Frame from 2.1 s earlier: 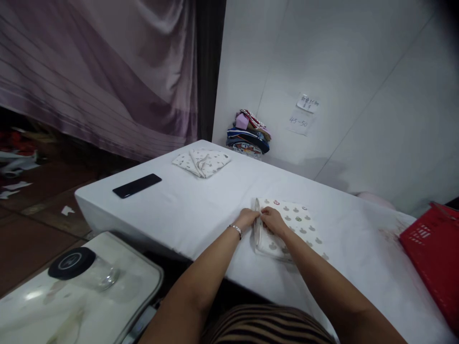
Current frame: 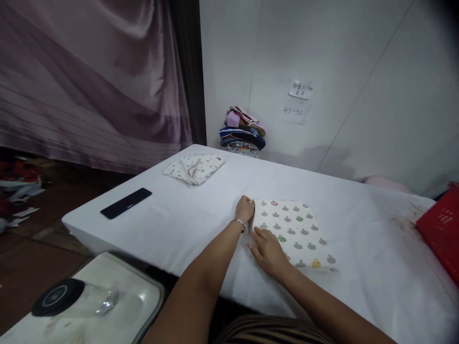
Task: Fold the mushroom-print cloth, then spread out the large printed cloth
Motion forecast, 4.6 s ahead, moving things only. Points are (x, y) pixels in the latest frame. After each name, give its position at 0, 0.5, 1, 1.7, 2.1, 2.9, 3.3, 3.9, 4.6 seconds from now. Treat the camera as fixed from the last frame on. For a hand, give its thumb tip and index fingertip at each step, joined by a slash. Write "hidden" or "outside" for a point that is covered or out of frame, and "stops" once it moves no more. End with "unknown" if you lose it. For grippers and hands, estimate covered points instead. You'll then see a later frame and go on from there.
left hand: (252, 203)/(252, 202) (250, 203)/(252, 204) (259, 209)/(251, 212) (270, 216)/(267, 210) (265, 212)/(263, 204) unknown
right hand: (251, 245)/(249, 236) (247, 259)/(247, 241) (246, 257)/(247, 239) (246, 261)/(248, 241) (243, 279)/(238, 264) unknown

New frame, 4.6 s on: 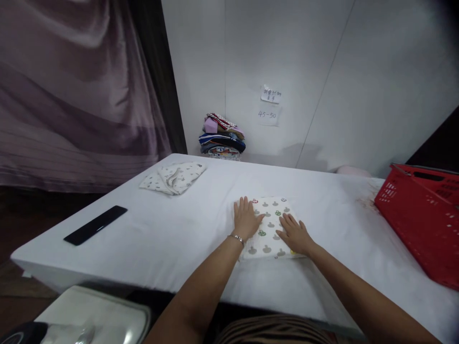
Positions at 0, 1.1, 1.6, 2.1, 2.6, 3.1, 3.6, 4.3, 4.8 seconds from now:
white mushroom-print cloth: (270, 225) (271, 226) (279, 223) (283, 222) (282, 221) stops
left hand: (262, 216)/(249, 203) (246, 212)/(241, 205) (249, 220)/(241, 210) (253, 221)/(243, 210) (246, 213)/(244, 209) (259, 234)/(265, 235) (266, 239)/(267, 244) (264, 243)/(266, 246) (264, 243)/(263, 246)
right hand: (278, 232)/(278, 220) (290, 216)/(295, 208) (300, 214)/(304, 203) (271, 247)/(267, 231) (277, 263)/(269, 246) (276, 248)/(273, 248) (282, 255)/(281, 259) (279, 261)/(279, 260) (279, 260)/(278, 266)

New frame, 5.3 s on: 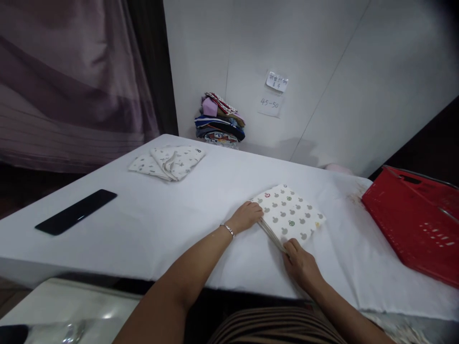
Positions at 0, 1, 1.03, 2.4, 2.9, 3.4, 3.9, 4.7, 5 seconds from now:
white mushroom-print cloth: (288, 213) (290, 210) (290, 210) (284, 217) (285, 216) (290, 154) (258, 206) stops
left hand: (261, 218)/(261, 219) (262, 201)/(263, 194) (262, 201)/(263, 194) (260, 202)/(259, 192) (262, 201)/(257, 200) (260, 160)/(261, 151) (243, 233)/(249, 225) (246, 235)/(244, 233) (250, 218)/(248, 220)
right hand: (287, 252)/(284, 254) (285, 235)/(281, 233) (284, 230)/(280, 225) (284, 189)/(287, 184) (288, 187)/(283, 187) (311, 160)/(309, 148) (290, 227)/(283, 217) (276, 231)/(269, 216) (274, 237)/(270, 220)

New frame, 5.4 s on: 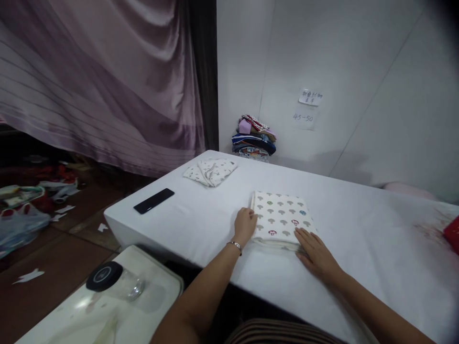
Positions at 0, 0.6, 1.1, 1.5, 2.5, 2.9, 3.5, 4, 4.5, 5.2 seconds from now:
left hand: (255, 216)/(255, 216) (255, 216)/(252, 223) (254, 209)/(252, 215) (258, 205)/(253, 210) (254, 205)/(251, 208) (249, 205)/(250, 204) (247, 218)/(247, 216) (256, 227)/(252, 235) (251, 228)/(250, 234) (256, 200)/(253, 202)
right hand: (299, 252)/(294, 233) (299, 252)/(295, 233) (297, 247)/(290, 231) (298, 224)/(294, 216) (261, 202)/(262, 194) (252, 202)/(252, 195) (260, 240)/(257, 226) (265, 242)/(257, 230) (265, 248)/(255, 233) (264, 250)/(254, 233)

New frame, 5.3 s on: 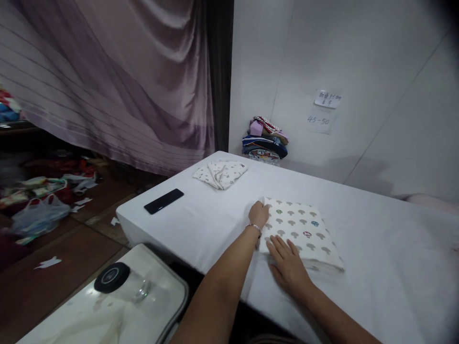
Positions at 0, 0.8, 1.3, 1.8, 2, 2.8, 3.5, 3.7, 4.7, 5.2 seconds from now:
right hand: (276, 264)/(265, 243) (273, 266)/(259, 245) (270, 265)/(259, 245) (271, 267)/(258, 246) stops

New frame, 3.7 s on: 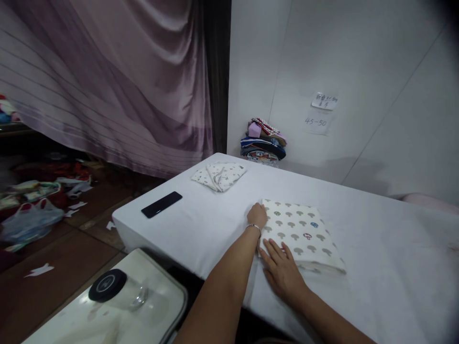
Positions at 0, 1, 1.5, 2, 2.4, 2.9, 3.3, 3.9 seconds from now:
left hand: (261, 205)/(261, 208) (263, 204)/(261, 208) (263, 202)/(261, 206) (264, 204)/(262, 208) (264, 223)/(259, 222) (262, 225)/(261, 227) stops
right hand: (271, 269)/(259, 250) (270, 268)/(257, 251) (272, 269)/(257, 251) (270, 268)/(257, 251) (270, 268)/(258, 251) (270, 271)/(258, 252) (272, 246)/(267, 233) (282, 247)/(278, 235)

